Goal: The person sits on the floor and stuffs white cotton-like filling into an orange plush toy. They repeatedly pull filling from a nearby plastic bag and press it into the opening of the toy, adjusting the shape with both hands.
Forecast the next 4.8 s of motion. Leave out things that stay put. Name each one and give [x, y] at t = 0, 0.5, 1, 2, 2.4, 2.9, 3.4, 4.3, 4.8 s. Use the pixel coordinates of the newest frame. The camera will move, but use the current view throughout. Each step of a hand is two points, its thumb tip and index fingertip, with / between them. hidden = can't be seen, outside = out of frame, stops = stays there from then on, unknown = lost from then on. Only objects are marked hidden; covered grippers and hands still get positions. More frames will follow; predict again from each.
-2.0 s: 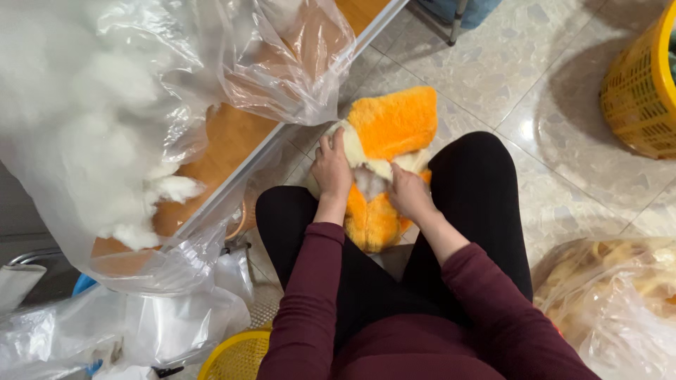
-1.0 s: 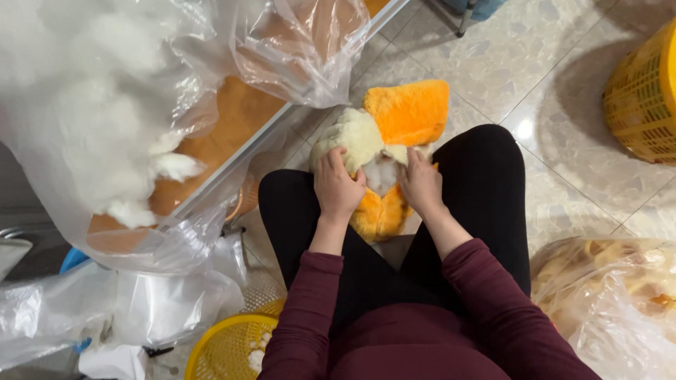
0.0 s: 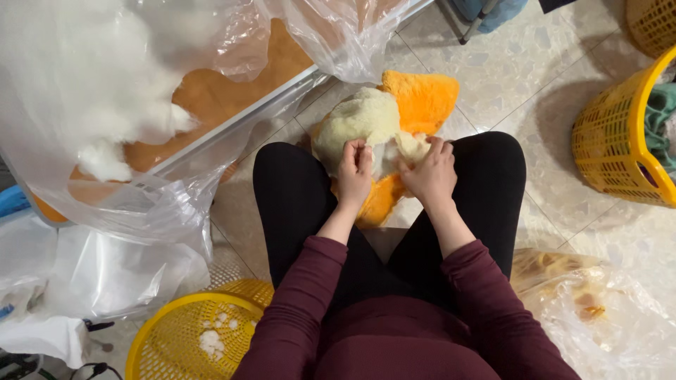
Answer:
orange and cream plush toy: [384, 142] [402, 147] [405, 144] [381, 141] [370, 140] [388, 149] [402, 146] [400, 144] [396, 146]
left hand: [368, 149]/[366, 146] [397, 164]/[388, 151] [374, 164]/[369, 161] [357, 161]/[349, 169] [342, 159]/[336, 166] [383, 176]/[375, 180] [389, 163]/[372, 149] [393, 167]/[386, 161] [394, 170]/[389, 163]
right hand: [399, 163]/[431, 143] [420, 163]/[428, 162] [420, 150]/[423, 153] [417, 151]/[417, 141] [424, 153]/[424, 145] [431, 158]/[435, 138] [437, 149]/[450, 154] [407, 162]/[434, 145] [419, 176]/[433, 150]

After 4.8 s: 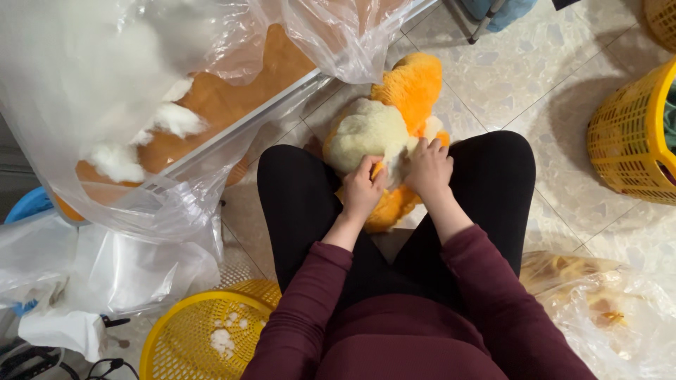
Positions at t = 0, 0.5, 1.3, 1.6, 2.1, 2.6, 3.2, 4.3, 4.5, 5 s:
left hand: [385, 166]/[379, 159] [382, 165]/[377, 159] [386, 165]/[379, 161] [389, 166]/[381, 162] [389, 167]/[382, 163] [387, 167]/[380, 162] [379, 162]/[373, 156] [377, 161]/[376, 155] [387, 169]/[386, 167] [384, 170]/[388, 171]
right hand: [414, 173]/[427, 146] [405, 155]/[429, 127] [411, 160]/[428, 133] [409, 158]/[428, 130] [409, 164]/[424, 137] [407, 162]/[422, 142] [417, 168]/[420, 142] [392, 163]/[404, 124] [400, 138]/[382, 116] [396, 152]/[379, 133]

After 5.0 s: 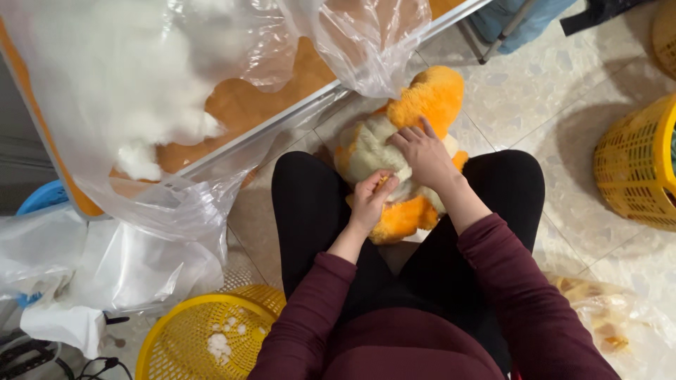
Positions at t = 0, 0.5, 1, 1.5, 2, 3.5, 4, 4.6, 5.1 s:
elongated tuft of white stuffing: [198, 126] [198, 126] [198, 126] [198, 126] [198, 126] [198, 126] [198, 126] [191, 123] [250, 116]
left hand: [394, 179]/[398, 180] [383, 171]/[386, 168] [373, 167]/[377, 167] [378, 168]/[382, 169] [381, 171]/[384, 173] [383, 159]/[375, 156] [388, 165]/[380, 161] [247, 101]/[203, 108] [319, 138]/[275, 123]
right hand: [406, 162]/[391, 142] [402, 171]/[395, 132] [394, 169]/[384, 132] [393, 145]/[390, 134] [391, 146]/[386, 135] [442, 167]/[442, 160] [430, 172]/[428, 149] [426, 174]/[420, 151] [429, 179]/[424, 150]

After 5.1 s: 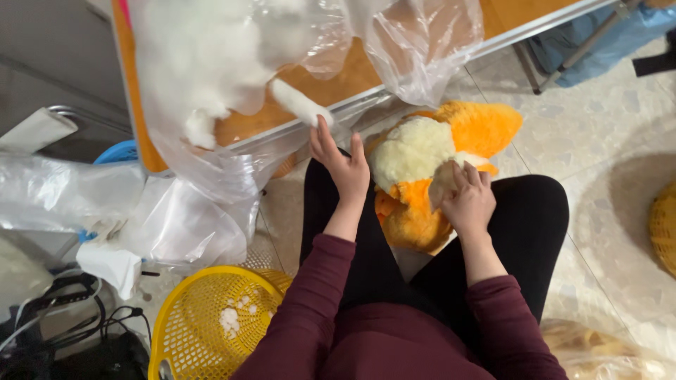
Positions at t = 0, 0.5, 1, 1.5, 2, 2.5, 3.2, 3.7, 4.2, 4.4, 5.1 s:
orange and cream plush toy: [433, 169] [439, 164] [444, 161] [447, 161] [450, 161] [452, 160] [447, 161] [441, 164] [435, 164] stops
elongated tuft of white stuffing: [301, 103] [440, 193] hidden hidden hidden hidden hidden hidden hidden hidden hidden
left hand: [356, 135]/[321, 115] [419, 200]/[429, 197] [434, 173]/[437, 142] [427, 156]/[434, 118] [426, 145]/[436, 133] [440, 165]/[444, 140] [421, 185]/[418, 148] [443, 188]/[434, 145] [439, 163]/[433, 131] [435, 180]/[418, 136] [421, 185]/[414, 169]
right hand: [454, 193]/[454, 164] [454, 193]/[458, 170] [447, 195]/[451, 162] [447, 201]/[451, 164] [447, 204]/[448, 166] [448, 200]/[452, 160] [450, 201]/[451, 161] [451, 199]/[451, 168] [445, 199]/[443, 166] [455, 195]/[459, 158] [462, 177]/[471, 167]

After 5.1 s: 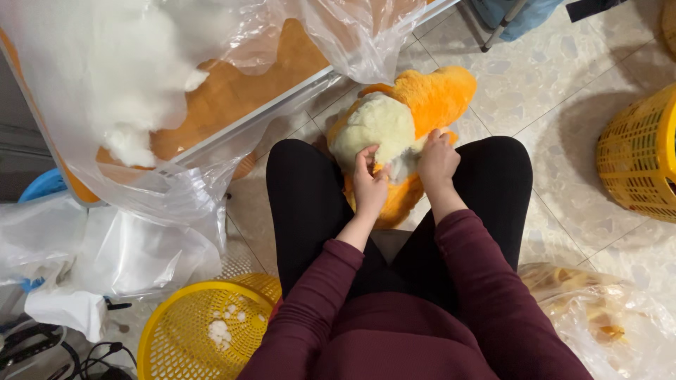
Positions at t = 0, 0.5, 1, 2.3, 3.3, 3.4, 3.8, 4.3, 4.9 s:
orange and cream plush toy: [395, 141] [398, 143] [404, 141] [396, 138] [405, 143] [406, 142] [402, 142] [405, 143] [409, 141]
left hand: [387, 165]/[378, 149] [389, 164]/[383, 151] [392, 163]/[389, 153] [384, 158]/[380, 150] [387, 160]/[377, 150] [386, 159]/[375, 149] [382, 159]/[375, 151] [384, 159]/[377, 153] [398, 151]/[394, 137]
right hand: [426, 150]/[433, 137] [414, 166]/[433, 133] [410, 172]/[438, 128] [395, 152]/[403, 104] [424, 169]/[430, 165] [428, 170]/[425, 164] [423, 175]/[424, 151] [433, 168]/[429, 144] [426, 169]/[421, 138]

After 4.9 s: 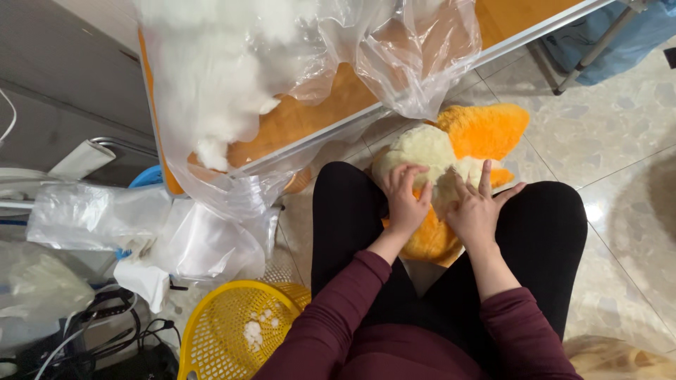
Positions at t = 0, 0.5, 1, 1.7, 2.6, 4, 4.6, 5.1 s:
round tuft of white stuffing: hidden hidden [349, 104] [437, 187] [441, 193] hidden hidden hidden
left hand: [428, 182]/[425, 169] [340, 76]/[303, 66] [360, 125]/[350, 124] [428, 197]/[429, 182] [436, 205]/[439, 188] [412, 153]/[424, 126] [439, 189]/[432, 141] [435, 182]/[424, 139]
right hand: [458, 203]/[455, 173] [459, 206]/[452, 171] [461, 205]/[455, 173] [451, 209]/[453, 173] [454, 206]/[454, 169] [450, 212]/[435, 179] [451, 209]/[447, 172] [451, 208]/[447, 174]

